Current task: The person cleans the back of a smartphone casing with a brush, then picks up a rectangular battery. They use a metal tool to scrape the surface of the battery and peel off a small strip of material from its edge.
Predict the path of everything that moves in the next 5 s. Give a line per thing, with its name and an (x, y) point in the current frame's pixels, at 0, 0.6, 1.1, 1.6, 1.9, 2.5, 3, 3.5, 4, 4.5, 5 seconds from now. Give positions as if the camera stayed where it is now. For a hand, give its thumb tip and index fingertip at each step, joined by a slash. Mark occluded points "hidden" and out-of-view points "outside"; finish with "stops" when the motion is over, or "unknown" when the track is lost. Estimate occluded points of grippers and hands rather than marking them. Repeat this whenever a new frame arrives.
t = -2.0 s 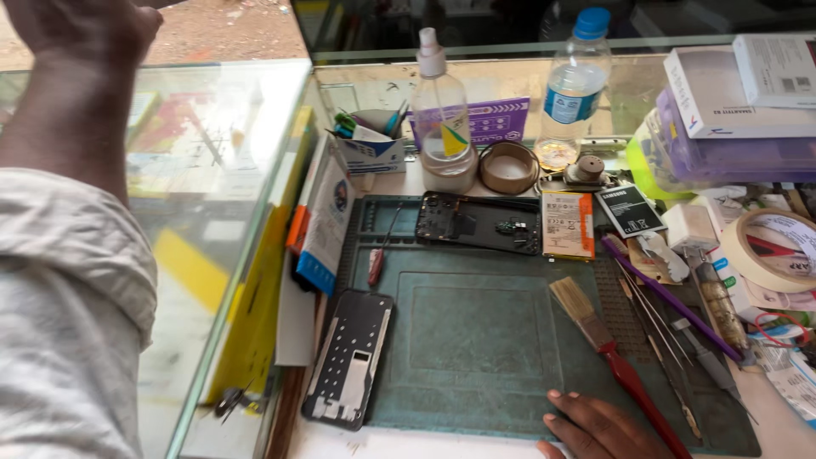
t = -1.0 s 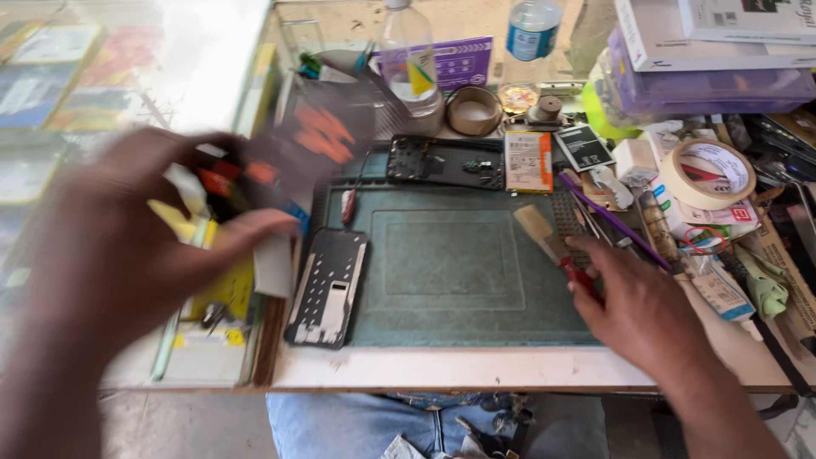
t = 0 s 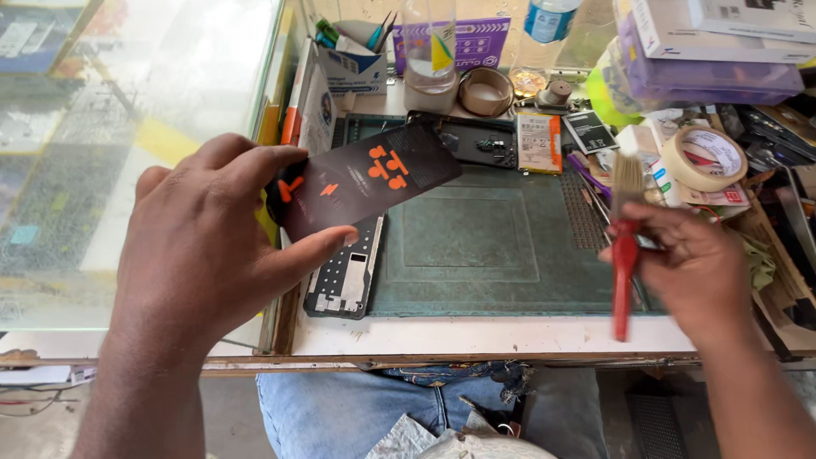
black phone panel with orange print: (363, 181) (362, 185) (361, 181) (362, 183) (359, 184) (365, 182) (366, 193) (394, 223) (507, 270) (510, 271) (498, 260)
red-handled brush: (625, 245) (546, 227) (495, 311) (493, 187) (493, 216) (549, 249) (637, 270) (696, 330) (731, 361) outside (644, 269)
left hand: (343, 246)/(293, 161) (344, 248)/(289, 165) (345, 244)/(289, 164) (343, 243)/(291, 162) (341, 243)/(288, 163) (345, 245)/(291, 164) (343, 252)/(295, 169) (371, 285)/(334, 193) (482, 312)/(460, 240) (480, 302)/(466, 233) (481, 300)/(467, 253)
right hand: (626, 245)/(628, 213) (488, 231)/(498, 231) (462, 290)/(459, 285) (457, 226)/(453, 222) (445, 260)/(442, 256) (527, 292)/(553, 289) (592, 304)/(615, 301) (657, 338)/(639, 312) (691, 359)/(687, 329) (748, 336)/(753, 327) (603, 280)/(604, 254)

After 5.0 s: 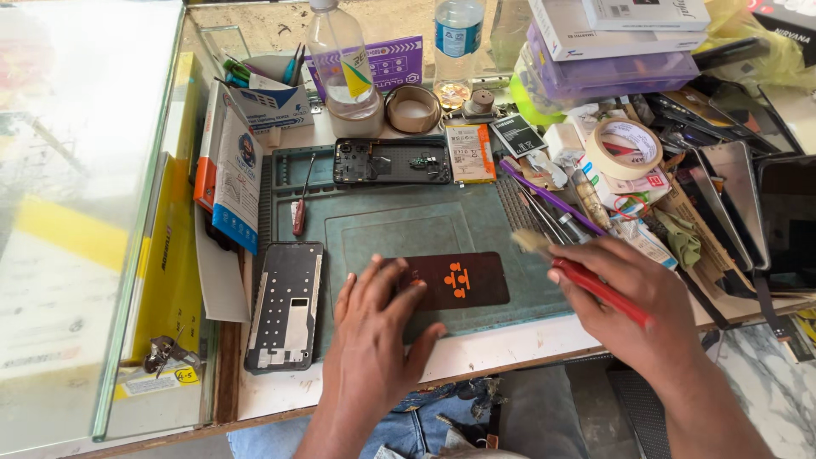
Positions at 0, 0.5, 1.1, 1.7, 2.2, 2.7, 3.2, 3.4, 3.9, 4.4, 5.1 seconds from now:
black phone panel with orange print: (446, 282) (446, 277) (448, 290) (448, 290) (444, 258) (294, 182) (246, 191) stops
red-handled brush: (581, 277) (536, 289) (531, 257) stops
white and orange phone battery: (469, 153) (469, 153) (469, 153) (469, 153) (469, 153) (469, 153) (472, 155) (473, 156) (501, 161) (433, 301) (425, 308)
left hand: (434, 325)/(415, 279) (415, 321)/(413, 266) (429, 355)/(426, 321) (419, 349)/(408, 320) (416, 348)/(406, 322) (413, 343)/(405, 329) (413, 340)/(401, 324) (413, 340)/(401, 324) (411, 342)/(400, 317) (406, 305)/(391, 276) (385, 280)/(391, 290)
right hand: (546, 291)/(544, 266) (500, 313)/(491, 290) (571, 251)/(552, 226) (479, 210)/(485, 193) (462, 260)/(464, 231) (291, 180)/(304, 173) (421, 175)/(422, 164) (488, 165)/(465, 120) (512, 152)/(516, 134) (480, 302)/(477, 292) (465, 310)/(458, 291)

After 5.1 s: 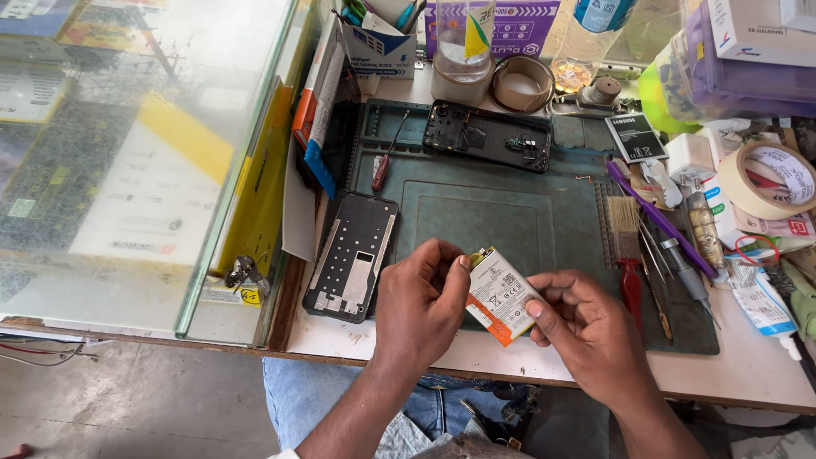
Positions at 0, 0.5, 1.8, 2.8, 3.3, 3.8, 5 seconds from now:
white and orange phone battery: (500, 297) (504, 303) (508, 306) (504, 313) (513, 308) (523, 294) (498, 325)
left hand: (462, 257)/(465, 269) (476, 269)/(471, 268) (475, 263)/(471, 260) (478, 271)/(478, 272) (471, 279)/(471, 272) (484, 277)/(485, 268) (500, 276)/(509, 252)
right hand: (534, 308)/(530, 286) (534, 306)/(528, 289) (536, 312)/(530, 290) (538, 314)/(530, 292) (543, 311)/(536, 286) (555, 301)/(549, 278) (544, 286)/(535, 284)

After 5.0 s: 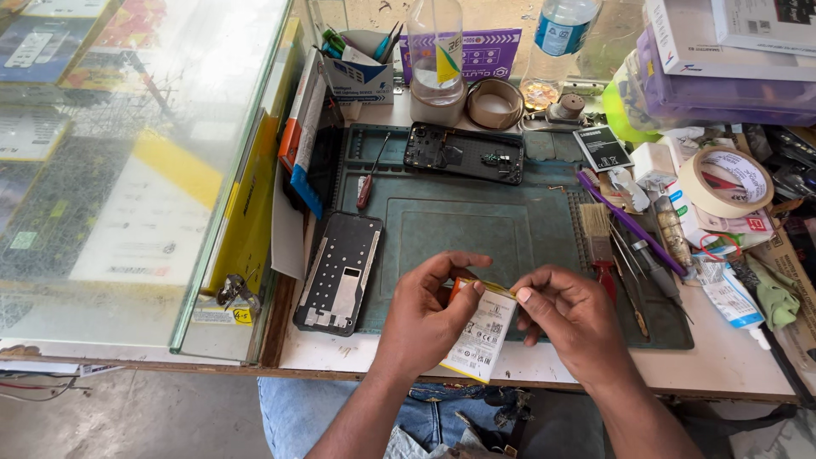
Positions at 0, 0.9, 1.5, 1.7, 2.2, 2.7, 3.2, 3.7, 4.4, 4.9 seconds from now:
white and orange phone battery: (478, 331) (481, 342) (499, 325) (499, 324) (500, 308) (512, 311) (513, 315) (511, 312) (493, 293) (507, 293)
left hand: (479, 285)/(487, 262) (473, 291)/(496, 258) (486, 281)/(494, 258) (476, 279)/(484, 284) (461, 268)/(471, 279) (469, 273)/(476, 281) (468, 274)/(472, 284) (456, 267)/(472, 277) (455, 288)/(451, 254) (483, 321)/(465, 278)
right hand: (524, 294)/(516, 292) (511, 298)/(507, 309) (527, 286)/(523, 289) (527, 281)/(521, 281) (511, 296)/(513, 280) (527, 292)/(525, 278) (525, 295)/(522, 278) (524, 292)/(522, 276) (495, 286)/(498, 251) (516, 320)/(500, 287)

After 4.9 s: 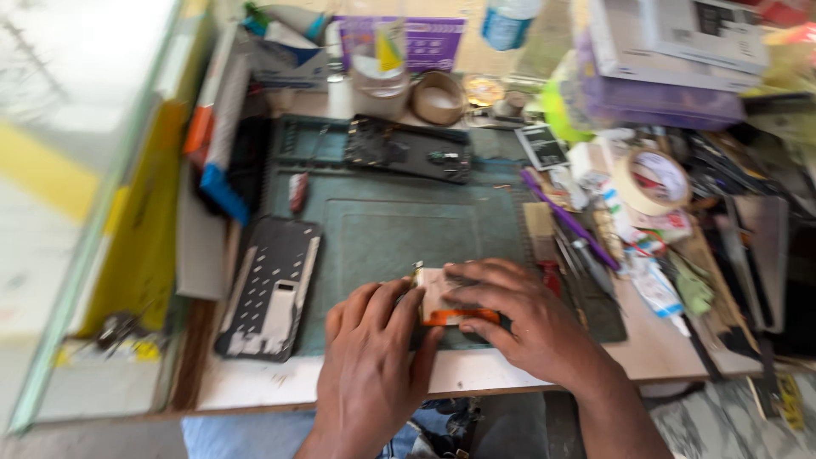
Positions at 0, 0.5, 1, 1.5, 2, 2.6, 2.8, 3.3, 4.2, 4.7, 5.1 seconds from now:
thin metal scraping tool: (571, 288) (571, 288) (567, 266) (653, 299) (524, 326) (520, 324) (518, 323) stops
left hand: (435, 333)/(415, 287) (434, 342)/(419, 306) (432, 373)/(416, 323) (424, 362)/(411, 322) (422, 352)/(413, 314) (435, 358)/(412, 320) stops
right hand: (467, 327)/(450, 293) (603, 275)/(604, 259) (567, 290)/(572, 280) (644, 289)/(641, 285) (484, 306)/(481, 290) (455, 313)/(456, 303) (451, 314)/(453, 303) stops

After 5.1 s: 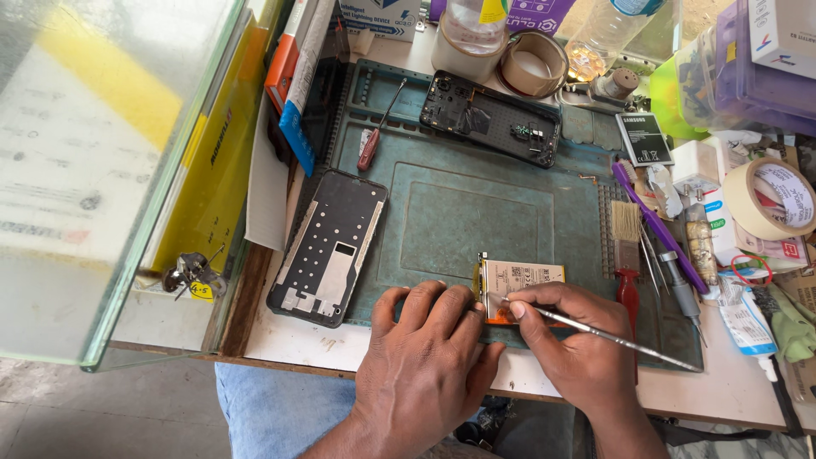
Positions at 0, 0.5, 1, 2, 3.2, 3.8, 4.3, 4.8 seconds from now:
left hand: (496, 350)/(474, 316) (496, 351)/(473, 316) (496, 350)/(475, 314) (495, 352)/(473, 313) (495, 357)/(466, 305) (493, 351)/(466, 312) (493, 353)/(466, 296) (492, 358)/(465, 301)
right hand: (517, 308)/(516, 298) (516, 310)/(515, 299) (515, 311)/(515, 301) (518, 312)/(517, 302) (513, 320)/(513, 313) (512, 325)/(512, 317) (534, 305)/(531, 288) (517, 305)/(515, 289)

